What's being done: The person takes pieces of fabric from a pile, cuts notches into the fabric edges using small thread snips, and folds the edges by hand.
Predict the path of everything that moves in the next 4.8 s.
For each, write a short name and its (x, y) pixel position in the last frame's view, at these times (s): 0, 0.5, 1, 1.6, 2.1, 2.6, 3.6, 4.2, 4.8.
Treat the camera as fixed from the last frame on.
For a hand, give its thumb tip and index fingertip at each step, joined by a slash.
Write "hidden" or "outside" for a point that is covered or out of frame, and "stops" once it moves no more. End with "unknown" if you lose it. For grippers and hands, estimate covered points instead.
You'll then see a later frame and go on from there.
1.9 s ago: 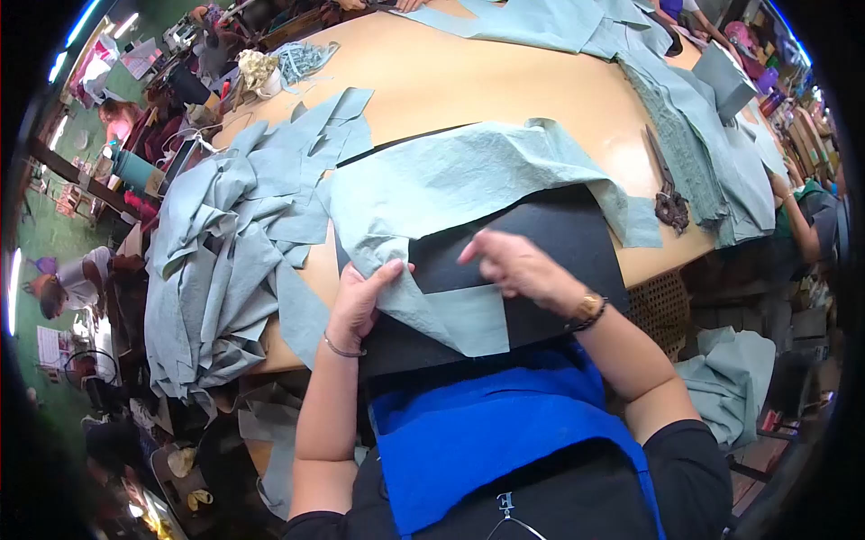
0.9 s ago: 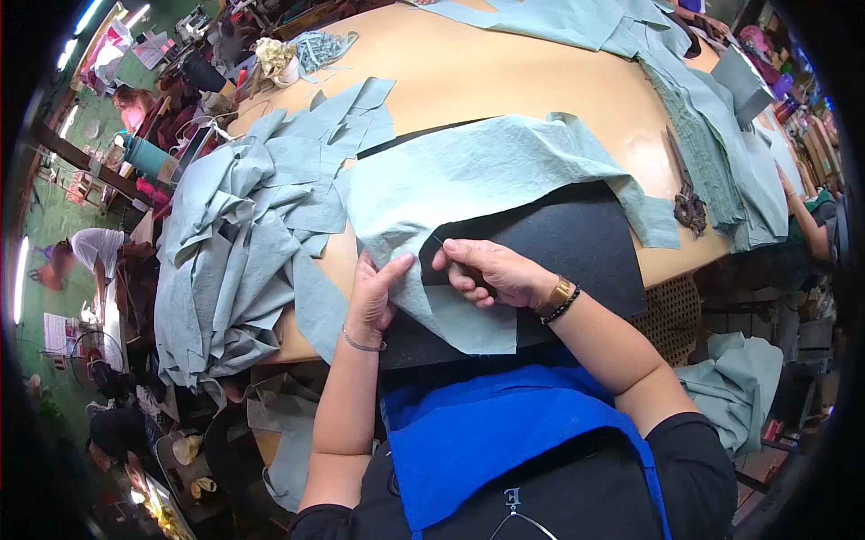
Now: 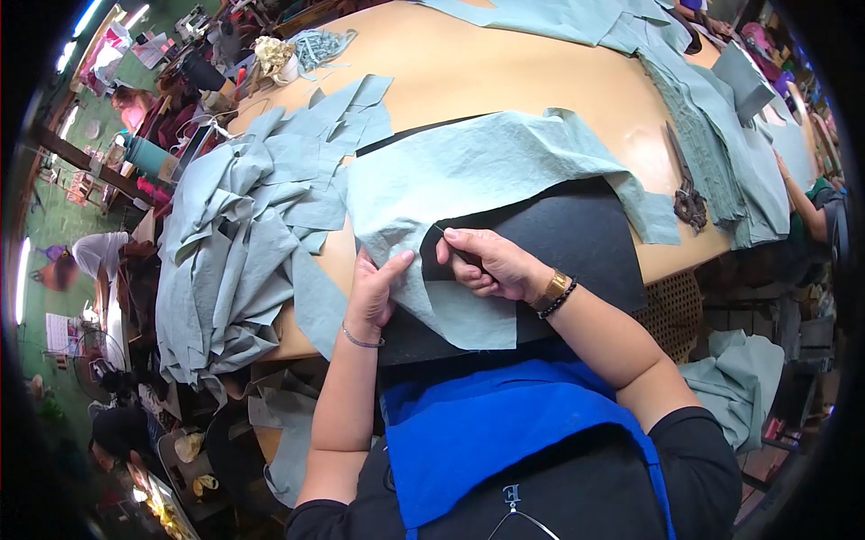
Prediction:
light blue-green fabric piece: (439, 173) (441, 172) (453, 184) (429, 188) (410, 186) (408, 186) (407, 185) (407, 163) (448, 288)
small black thread snips: (462, 251) (458, 251) (658, 189) (663, 145) (543, 224) (546, 223) (542, 224) (669, 160) (669, 160)
left hand: (407, 252)/(392, 223) (407, 250)/(391, 221) (370, 218)/(346, 182) (431, 251)/(403, 202) (484, 213)/(477, 211) (482, 212)/(476, 211) (483, 214)/(477, 208) (433, 204)/(409, 167) (458, 297)/(421, 248)
right hand: (449, 230)/(443, 261) (443, 231)/(440, 262) (632, 200)/(649, 188) (646, 138)/(645, 137) (539, 200)/(518, 217) (544, 204)/(524, 220) (540, 202)/(520, 215) (598, 151)/(602, 134) (618, 199)/(597, 187)

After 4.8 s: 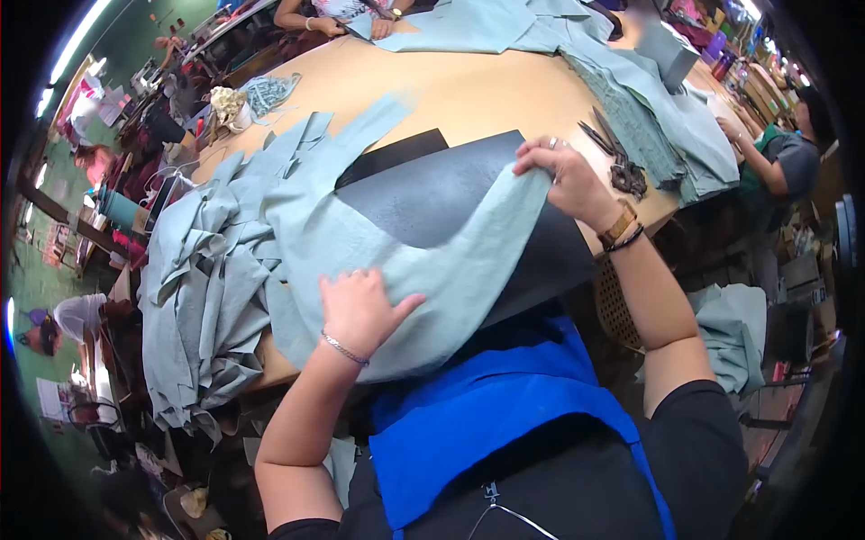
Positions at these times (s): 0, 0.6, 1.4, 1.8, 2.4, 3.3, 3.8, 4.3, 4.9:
light blue-green fabric piece: (406, 286) (444, 284) (443, 276) (434, 276) (417, 268) (411, 267) (471, 260) (456, 280) (452, 286)
left hand: (417, 294)/(378, 257) (491, 250)/(478, 224) (443, 231)/(462, 229) (441, 231)/(458, 228) (406, 217)/(424, 215) (368, 253)/(352, 224) (490, 319)/(469, 276) (414, 264)/(416, 251) (411, 267)/(413, 255)
right hand: (545, 179)/(522, 171) (527, 202)/(497, 176) (514, 231)/(500, 225) (497, 241)/(482, 223) (483, 244)/(464, 225) (527, 236)/(526, 226) (468, 211)/(459, 192) (463, 226)/(450, 207) (452, 253)/(449, 202)

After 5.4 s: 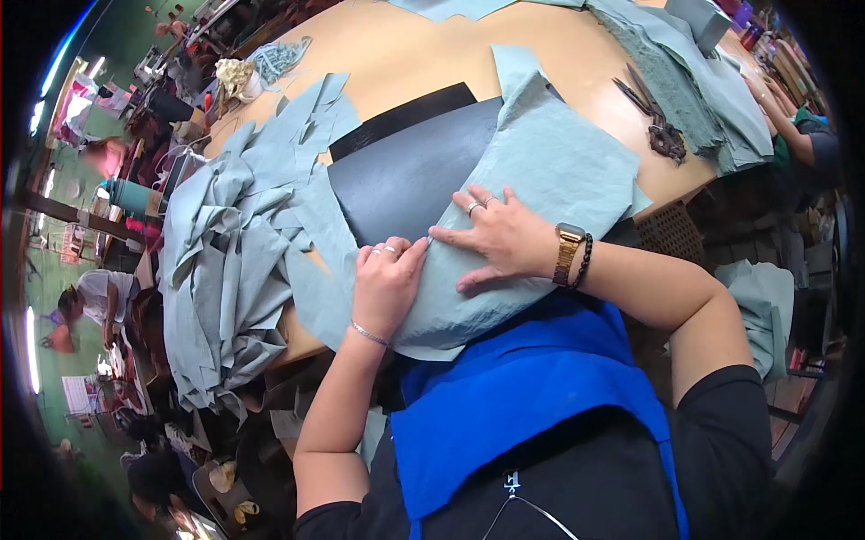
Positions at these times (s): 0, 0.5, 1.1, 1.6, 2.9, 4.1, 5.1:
light blue-green fabric piece: (459, 270) (448, 275) (437, 286) (419, 289) (240, 534) hidden hidden
light blue-green fabric piece: hidden hidden hidden hidden hidden (187, 177) (339, 181)
left hand: (420, 256)/(423, 244) (396, 263)/(404, 258) (365, 271)/(377, 263) (368, 287)/(364, 278) (237, 497)/(242, 503) (160, 174)/(165, 180) (336, 218)/(259, 201)
right hand: (461, 284)/(445, 221) (452, 301)/(432, 234) (443, 311)/(409, 250) (449, 311)/(418, 246) (469, 182)/(454, 160) (465, 179)/(459, 160) (388, 169)/(376, 159)

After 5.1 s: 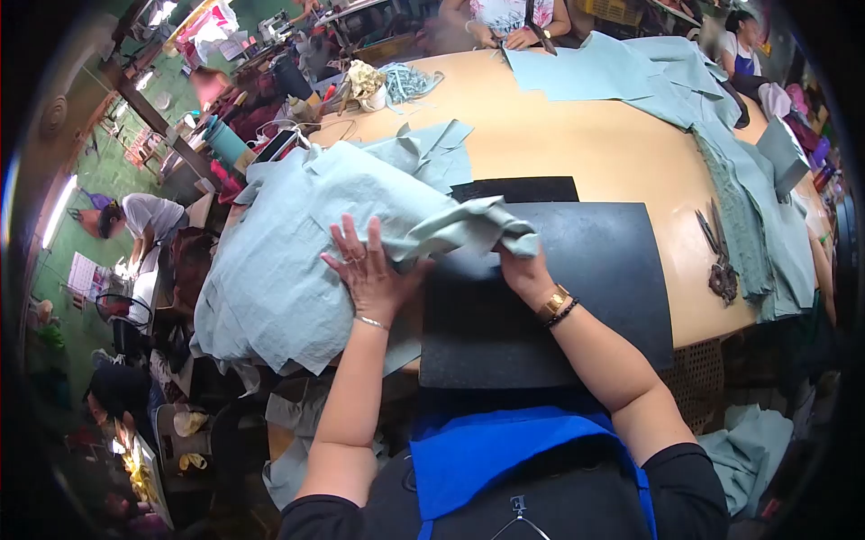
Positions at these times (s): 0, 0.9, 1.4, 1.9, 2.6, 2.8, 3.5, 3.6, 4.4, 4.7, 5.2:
small black thread snips: (707, 232) (707, 232) (707, 232) (707, 232) (699, 231) (701, 235) (602, 197) (615, 185) (572, 260) (554, 310) (542, 304)
light blue-green fabric piece: (439, 227) (713, 176) (542, 276) (534, 276) (558, 238) (558, 238) (550, 206) (553, 203) (561, 214) stops
left hand: (429, 260)/(371, 218) (362, 214)/(319, 176) (505, 302)/(499, 272) (447, 282)/(439, 262) (504, 355)/(502, 337) (513, 332)/(532, 325) (489, 277)/(491, 255) (460, 264)/(485, 257) (503, 277)/(499, 259) (493, 283)/(487, 263) (494, 287)/(486, 258)
right hand: (489, 236)/(483, 223) (756, 206)/(742, 182) (541, 368)/(538, 335) (661, 239)/(662, 236) (697, 239)/(701, 229) (702, 242)/(707, 242) (592, 204)/(609, 202) (606, 192)/(620, 195) (558, 257)/(549, 267) (550, 292)/(529, 310) (536, 285)/(518, 308)

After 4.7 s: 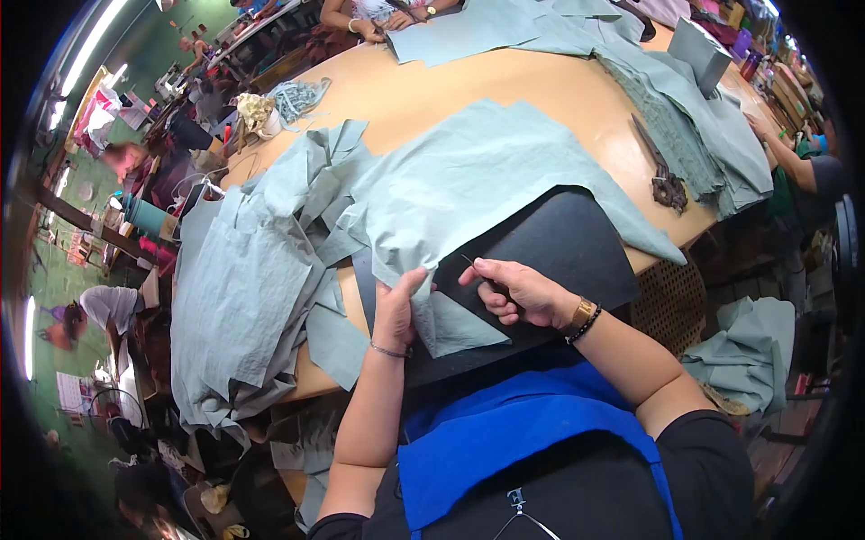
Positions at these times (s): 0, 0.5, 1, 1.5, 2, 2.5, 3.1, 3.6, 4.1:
small black thread snips: (487, 278) (472, 276) (475, 281) (472, 283) (483, 284) (569, 245) (555, 228) stops
left hand: (420, 270)/(410, 251) (422, 274)/(406, 247) (421, 272)/(408, 249) (423, 272)/(410, 249) (423, 284)/(405, 264) (510, 251)/(511, 229) (490, 225)/(485, 223) stops
right hand: (478, 260)/(464, 285) (462, 258)/(451, 287) (466, 262)/(459, 292) (463, 262)/(456, 292) (476, 268)/(468, 295) (571, 220)/(549, 234) (557, 209)/(540, 223) stops

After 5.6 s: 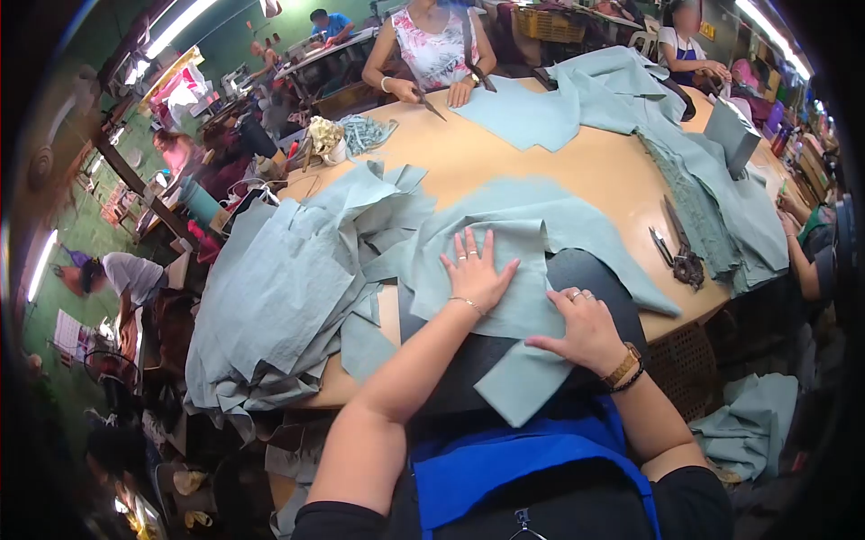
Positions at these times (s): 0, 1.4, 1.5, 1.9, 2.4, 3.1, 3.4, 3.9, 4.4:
light blue-green fabric piece: (493, 250) (480, 330) (483, 335) (494, 329) (474, 344) (495, 342) stops
left hand: (517, 266)/(488, 231) (537, 320)/(528, 297) (525, 308)/(526, 297) (501, 299)/(504, 268) (429, 341)/(398, 299) (560, 315)/(549, 295) (553, 308)/(548, 295) (541, 302)/(548, 295) (528, 304)/(539, 299)
right hand: (537, 334)/(553, 297) (553, 301)/(544, 292) (554, 301)/(549, 295) (574, 289)/(572, 288) (590, 290)/(586, 288) (584, 274)/(568, 264) (578, 290)/(570, 287) (578, 291)/(572, 288) (581, 304)/(568, 296)

